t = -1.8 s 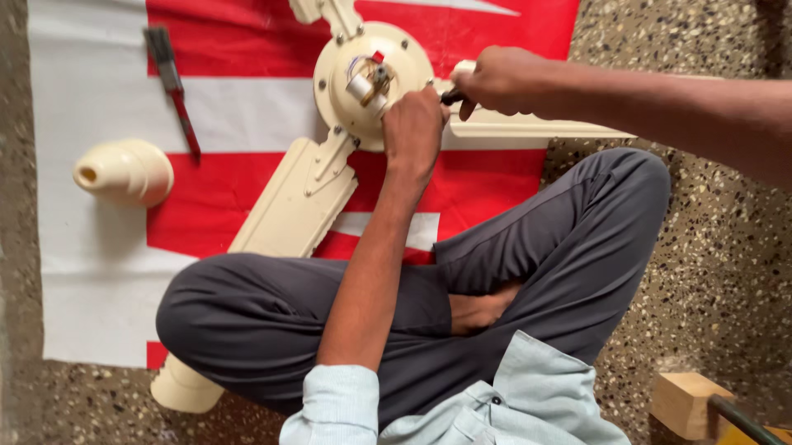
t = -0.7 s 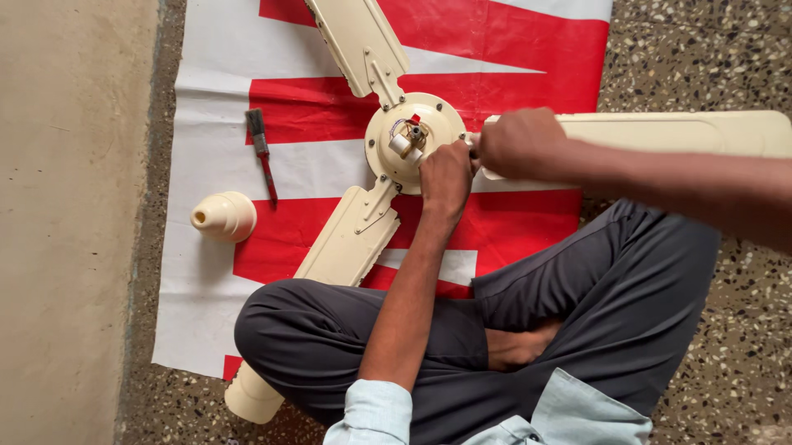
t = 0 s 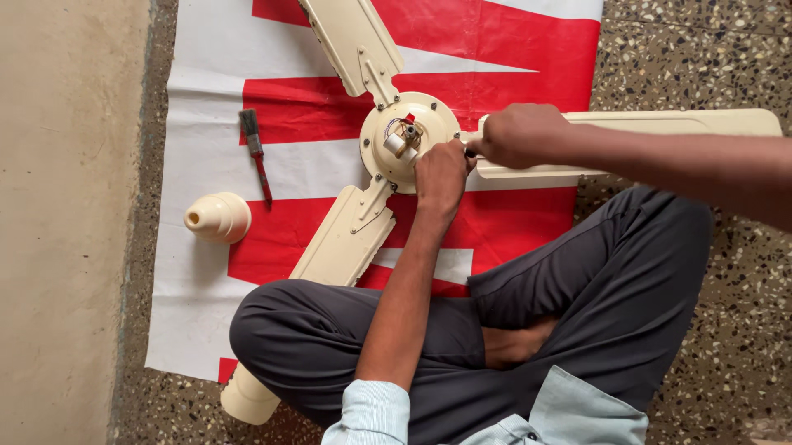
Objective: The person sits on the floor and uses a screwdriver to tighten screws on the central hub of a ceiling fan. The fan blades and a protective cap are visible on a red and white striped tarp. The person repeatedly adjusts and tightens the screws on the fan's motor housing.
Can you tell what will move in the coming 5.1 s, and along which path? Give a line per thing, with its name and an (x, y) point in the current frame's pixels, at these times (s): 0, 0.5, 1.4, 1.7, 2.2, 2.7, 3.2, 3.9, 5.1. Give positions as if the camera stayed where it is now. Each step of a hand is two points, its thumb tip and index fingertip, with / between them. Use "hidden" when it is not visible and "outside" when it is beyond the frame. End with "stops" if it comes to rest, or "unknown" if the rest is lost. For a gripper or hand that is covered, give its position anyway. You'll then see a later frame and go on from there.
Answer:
left hand: (475, 157)/(461, 159) (469, 152)/(456, 155) (460, 150)/(453, 158) (455, 147)/(453, 155) (452, 146)/(452, 154) (453, 151)/(451, 154) (455, 150)/(452, 157) (454, 151)/(455, 155) (463, 147)/(458, 155)
right hand: (478, 147)/(510, 151) (490, 151)/(505, 155) (473, 137)/(507, 148) (487, 138)/(476, 123) (478, 144)/(491, 127) (466, 133)/(504, 146) (483, 147)/(514, 148) (469, 144)/(502, 146) (479, 144)/(476, 132)

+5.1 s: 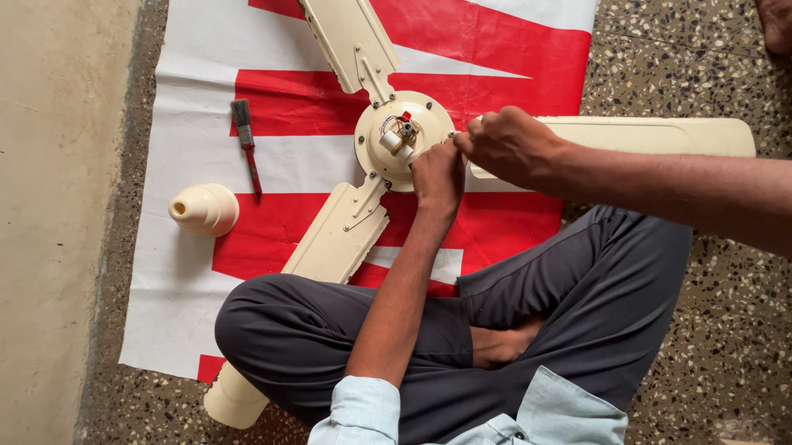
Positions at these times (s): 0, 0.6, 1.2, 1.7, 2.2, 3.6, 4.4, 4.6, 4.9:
left hand: (459, 146)/(454, 155) (465, 154)/(455, 159) (458, 153)/(450, 160) (458, 154)/(445, 152) (457, 151)/(447, 155) (459, 163)/(458, 147) (460, 177)/(453, 167) (462, 168)/(447, 153) (455, 162)/(444, 149)
right hand: (476, 142)/(474, 130) (477, 148)/(483, 133) (470, 155)/(502, 153) (480, 142)/(490, 135) (480, 139)/(484, 134) (466, 142)/(479, 137) stops

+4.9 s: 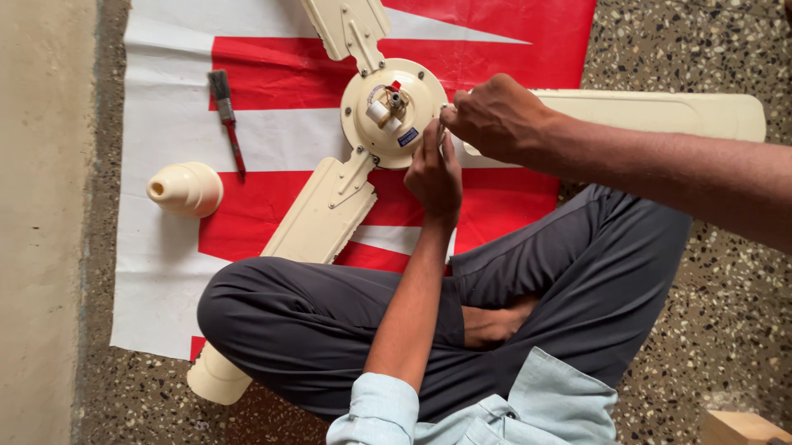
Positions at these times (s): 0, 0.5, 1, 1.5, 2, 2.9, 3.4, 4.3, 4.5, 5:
left hand: (447, 133)/(436, 117) (444, 129)/(442, 131) (443, 130)/(441, 128) (440, 133)/(444, 128) (440, 129)/(450, 121) (441, 131)/(442, 133) (439, 130)/(441, 133) (444, 132)/(445, 134) (445, 130)/(444, 135) (451, 132)/(447, 125)
right hand: (467, 115)/(471, 111) (463, 109)/(472, 109) (470, 117)/(478, 114) (467, 121)/(474, 114) (455, 120)/(490, 130) (462, 117)/(474, 119) (469, 121)/(472, 123) (473, 119)/(471, 113) (475, 121)/(469, 112) (475, 122)/(479, 118)

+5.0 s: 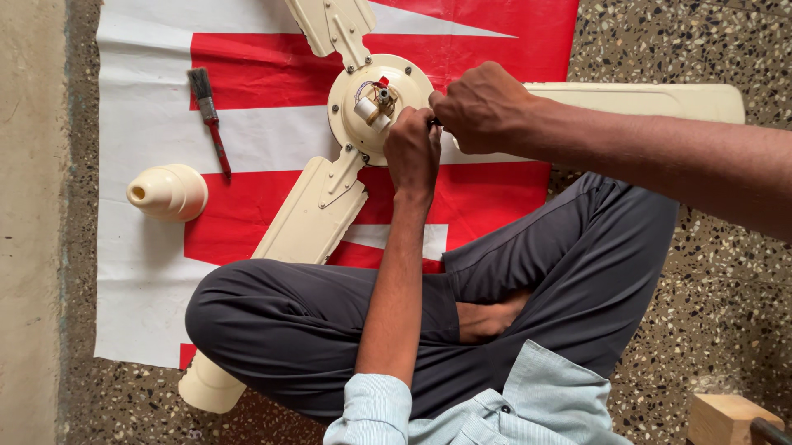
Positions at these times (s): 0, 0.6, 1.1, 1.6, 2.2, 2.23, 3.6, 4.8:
left hand: (437, 124)/(432, 117) (433, 123)/(429, 118) (426, 123)/(426, 121) (425, 117)/(421, 119) (421, 113)/(420, 115) (422, 113)/(421, 115) (410, 105)/(407, 117) (420, 99)/(406, 115)
right hand: (460, 114)/(464, 109) (448, 107)/(462, 107) (449, 113)/(458, 112) (445, 117)/(456, 123) (446, 109)/(463, 115) (446, 109)/(461, 113) (436, 100)/(451, 108) (428, 108)/(441, 112)

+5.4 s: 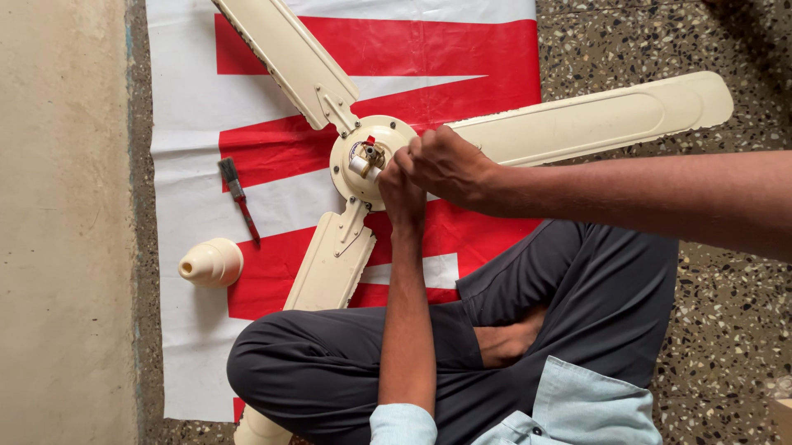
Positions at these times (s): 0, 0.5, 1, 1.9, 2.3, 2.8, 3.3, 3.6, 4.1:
left hand: (418, 158)/(417, 163) (426, 161)/(415, 171) (425, 163)/(414, 173) (420, 156)/(414, 165) (422, 159)/(416, 170) (420, 161)/(415, 173) (422, 151)/(419, 154) (425, 160)/(421, 169) (434, 161)/(424, 174)
right hand: (423, 160)/(426, 154) (432, 154)/(443, 155) (434, 157)/(445, 157) (424, 161)/(437, 156) (433, 164)/(445, 161) (442, 165)/(455, 172) (439, 157)/(451, 155) (441, 157)/(453, 158) (433, 154)/(434, 148)

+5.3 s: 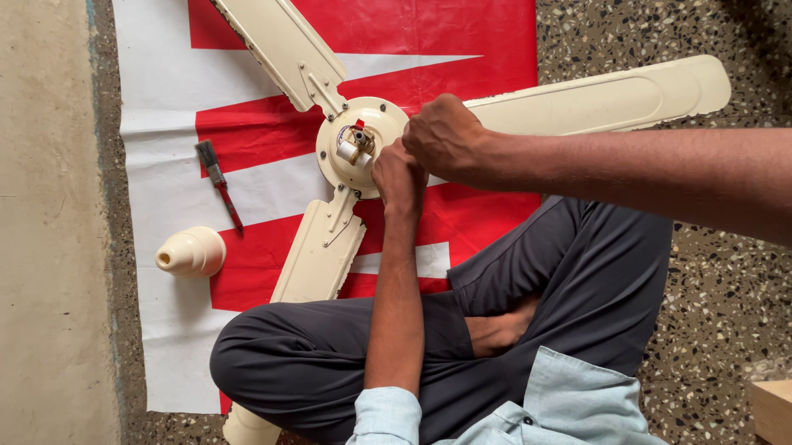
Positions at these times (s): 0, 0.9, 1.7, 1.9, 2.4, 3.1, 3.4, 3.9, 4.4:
right hand: (435, 142)/(449, 142) (419, 142)/(424, 135) (420, 140)/(427, 134) (417, 137)/(431, 135) (419, 132)/(434, 131) (414, 154)/(430, 129) (412, 154)/(429, 129) (408, 140)/(426, 126) (411, 154)/(433, 136)

